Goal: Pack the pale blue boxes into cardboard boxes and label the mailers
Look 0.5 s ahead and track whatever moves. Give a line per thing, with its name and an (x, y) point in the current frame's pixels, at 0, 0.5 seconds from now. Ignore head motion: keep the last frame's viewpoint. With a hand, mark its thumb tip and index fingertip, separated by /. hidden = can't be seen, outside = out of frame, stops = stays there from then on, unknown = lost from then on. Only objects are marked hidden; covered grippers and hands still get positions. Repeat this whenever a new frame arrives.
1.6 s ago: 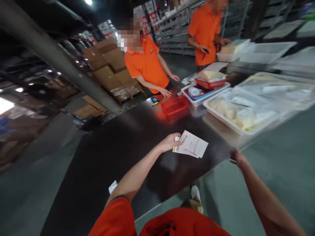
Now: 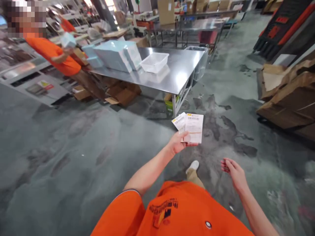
bunch of white shipping labels: (190, 127) (224, 90)
left hand: (190, 134)/(191, 128) (225, 91)/(223, 92)
right hand: (224, 161)/(223, 161) (231, 92)/(230, 93)

